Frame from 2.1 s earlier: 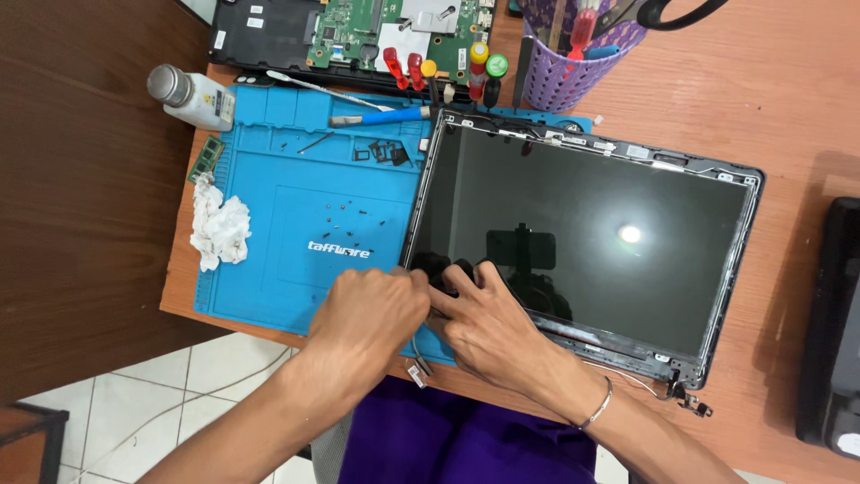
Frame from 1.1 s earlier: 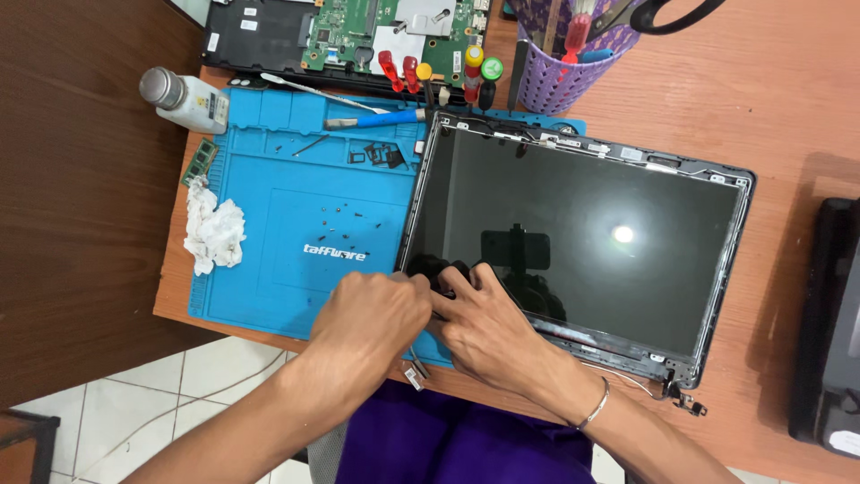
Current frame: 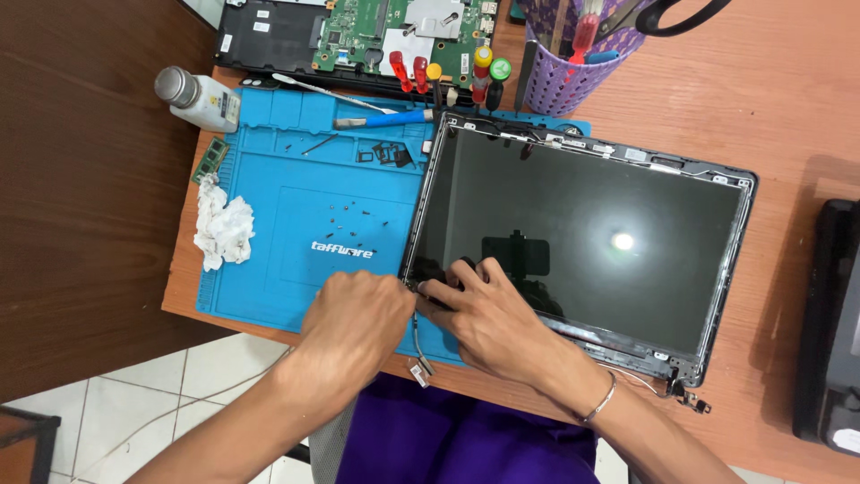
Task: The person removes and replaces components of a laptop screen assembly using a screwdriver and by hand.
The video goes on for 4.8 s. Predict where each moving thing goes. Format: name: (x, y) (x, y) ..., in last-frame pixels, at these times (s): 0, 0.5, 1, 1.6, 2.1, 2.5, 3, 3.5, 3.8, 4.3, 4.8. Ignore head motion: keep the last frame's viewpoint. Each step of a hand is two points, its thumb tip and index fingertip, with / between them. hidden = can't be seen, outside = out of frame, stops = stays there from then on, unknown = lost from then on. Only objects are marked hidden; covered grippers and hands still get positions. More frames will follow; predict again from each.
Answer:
lime green screwdriver: hidden hidden hidden (353, 322) (347, 336) (333, 294) (310, 309) stops
left hand: (380, 313)/(378, 316) (370, 315)/(377, 301) (375, 316)/(359, 311) (372, 321)/(368, 312) (373, 324)/(371, 315) (346, 298)/(338, 282) (404, 312)/(406, 294) (409, 307)/(415, 297) (409, 307)/(416, 296) (411, 307)/(412, 294) (413, 304)/(408, 293)
right hand: (462, 329)/(424, 297) (465, 321)/(423, 301) (439, 311)/(419, 294) (424, 299)/(409, 278) (417, 301)/(403, 282) (418, 301)/(408, 282) (418, 303)/(409, 286) (419, 302)/(414, 287) (421, 306)/(407, 289) (420, 310)/(401, 296) (434, 298)/(425, 288)

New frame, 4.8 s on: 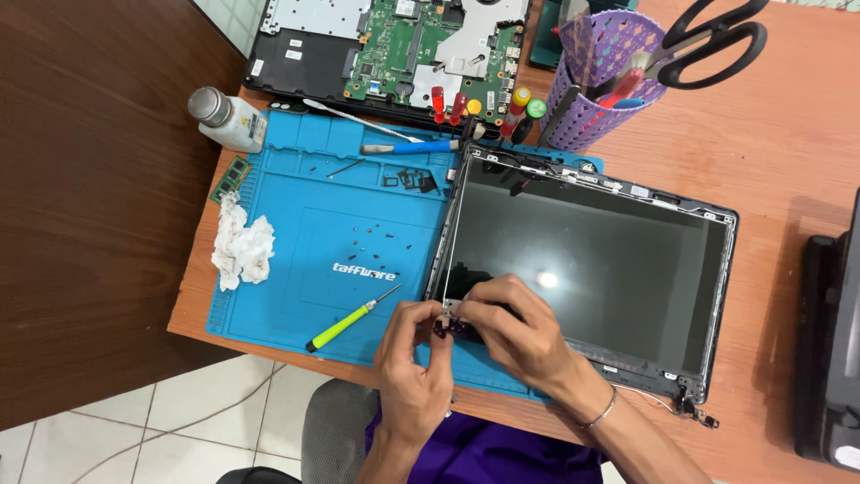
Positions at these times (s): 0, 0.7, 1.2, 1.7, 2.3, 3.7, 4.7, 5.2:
lime green screwdriver: (349, 320) (349, 320) (349, 320) (349, 320) (349, 320) (352, 309) (382, 315) (402, 310)
metal laptop hinge with thin bracket: (449, 320) (462, 278) (473, 262) (472, 254) (472, 254) (431, 319) stops
left hand: (445, 322)/(441, 311) (445, 290)/(440, 272) (465, 277)/(451, 265) (466, 272)/(449, 257) (466, 274)/(452, 257) (345, 323)/(336, 315) (359, 325)/(355, 322) (386, 319)/(371, 323)
right hand: (467, 317)/(465, 306) (484, 280)/(482, 266) (487, 267)/(489, 253) (483, 261)/(490, 249) (483, 261)/(492, 250) (460, 317)/(445, 307) (468, 333)/(446, 316) (474, 341)/(444, 313)

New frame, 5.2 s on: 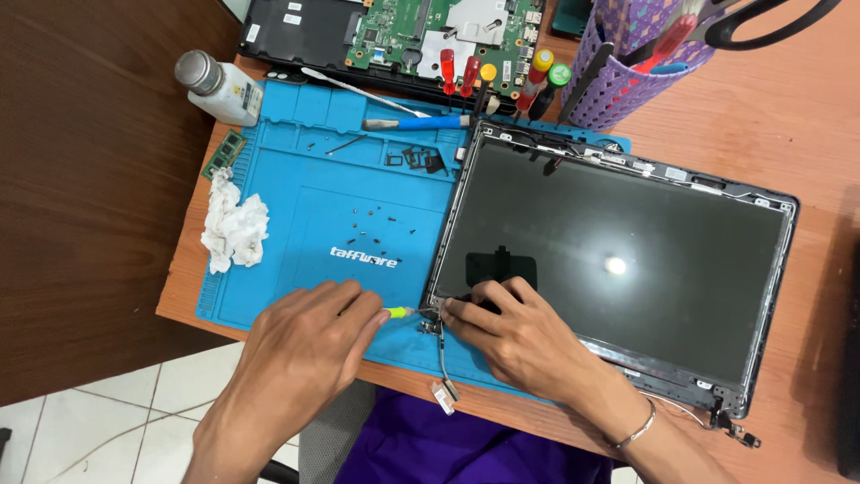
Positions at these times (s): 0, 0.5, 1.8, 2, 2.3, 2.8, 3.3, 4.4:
left hand: (378, 321)/(361, 325) (383, 346)/(412, 316) (417, 329)/(408, 323) (422, 326)/(410, 313) (399, 325)/(394, 311) (424, 330)/(397, 317) (433, 351)/(417, 328) (412, 320)/(407, 312)
right hand: (481, 345)/(447, 314) (496, 353)/(446, 314) (500, 360)/(468, 338) (496, 356)/(463, 332) (496, 356)/(458, 323) (502, 356)/(456, 322) (493, 355)/(478, 342) (493, 353)/(467, 334)

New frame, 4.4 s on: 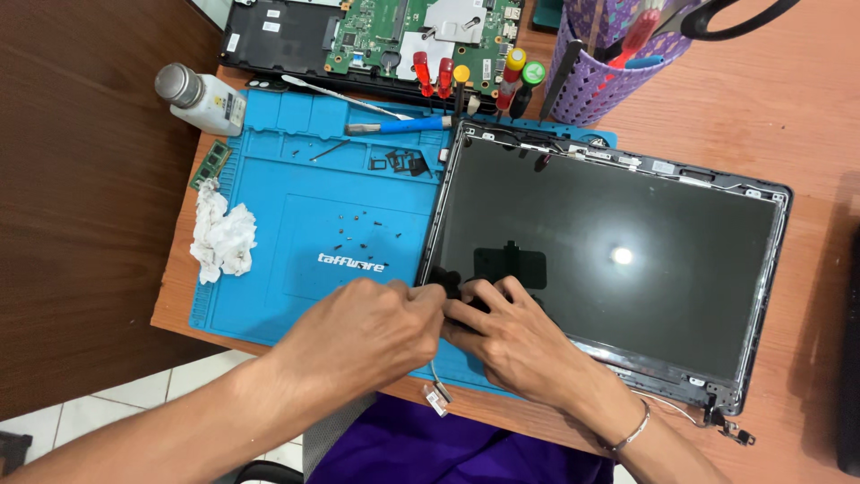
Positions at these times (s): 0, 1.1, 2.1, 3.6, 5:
left hand: (396, 323)/(390, 316) (401, 332)/(396, 326) (388, 332)/(370, 330) (395, 327)/(373, 323) (406, 339)/(402, 337)
right hand: (481, 353)/(455, 334) (481, 351)/(455, 333) (458, 352)/(429, 328) (462, 350)/(437, 323) (465, 356)/(458, 339)

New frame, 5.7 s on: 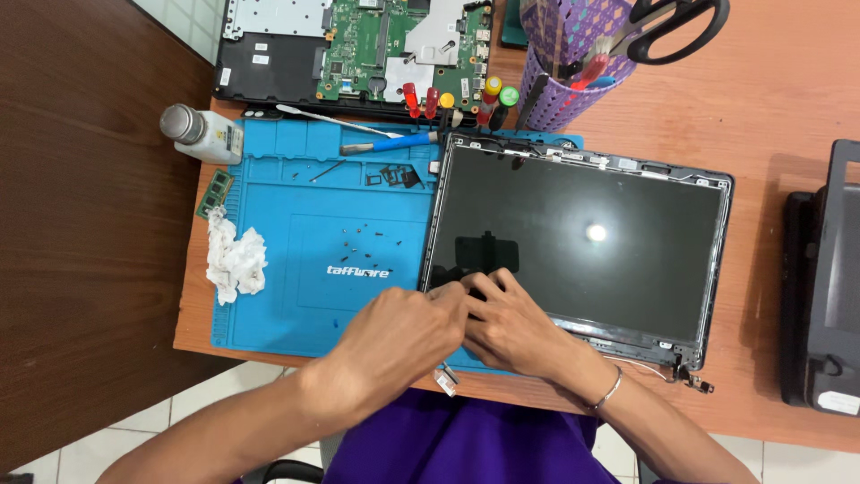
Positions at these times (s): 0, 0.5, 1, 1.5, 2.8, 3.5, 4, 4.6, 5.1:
left hand: (425, 322)/(423, 315) (401, 325)/(405, 313) (400, 333)/(407, 323) (395, 341)/(393, 338) (410, 321)/(386, 323) (413, 338)/(409, 324) (392, 333)/(394, 330) (400, 329)/(408, 318) (391, 326)/(399, 315)
right hand: (464, 340)/(466, 330) (462, 340)/(457, 322) (464, 338)/(456, 326) (463, 334)/(458, 321) (459, 325)/(451, 301) (463, 327)/(455, 307) (460, 326)/(450, 304) (461, 333)/(452, 312) (471, 336)/(440, 311)

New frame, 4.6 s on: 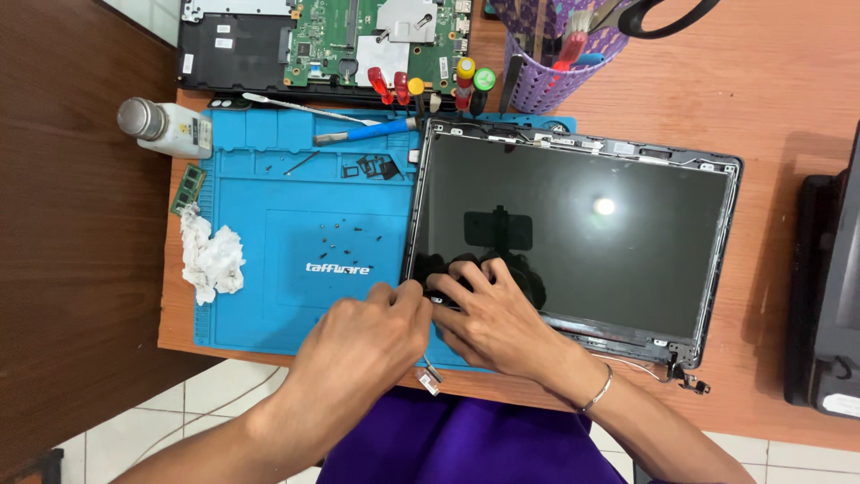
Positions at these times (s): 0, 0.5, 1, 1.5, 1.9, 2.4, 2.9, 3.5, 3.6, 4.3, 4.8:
lime green screwdriver: hidden hidden hidden hidden hidden hidden hidden (390, 313) (388, 316) (380, 326) hidden
left hand: (377, 331)/(385, 319) (369, 327)/(377, 316) (359, 333)/(371, 314) (368, 330)/(373, 319) (373, 323)/(378, 314) (371, 327)/(381, 312) (367, 331)/(373, 322) (366, 335)/(377, 315) (382, 328)/(376, 322) (370, 338)/(382, 323) (386, 329)/(388, 314)
right hand: (447, 331)/(436, 308) (457, 333)/(425, 308) (413, 341)/(421, 319) (421, 339)/(419, 317) (423, 335)/(423, 313) (421, 331)/(425, 310) (419, 333)/(425, 309) (421, 333)/(425, 307) (420, 333)/(424, 307) (419, 334)/(425, 309) (425, 333)/(429, 313)

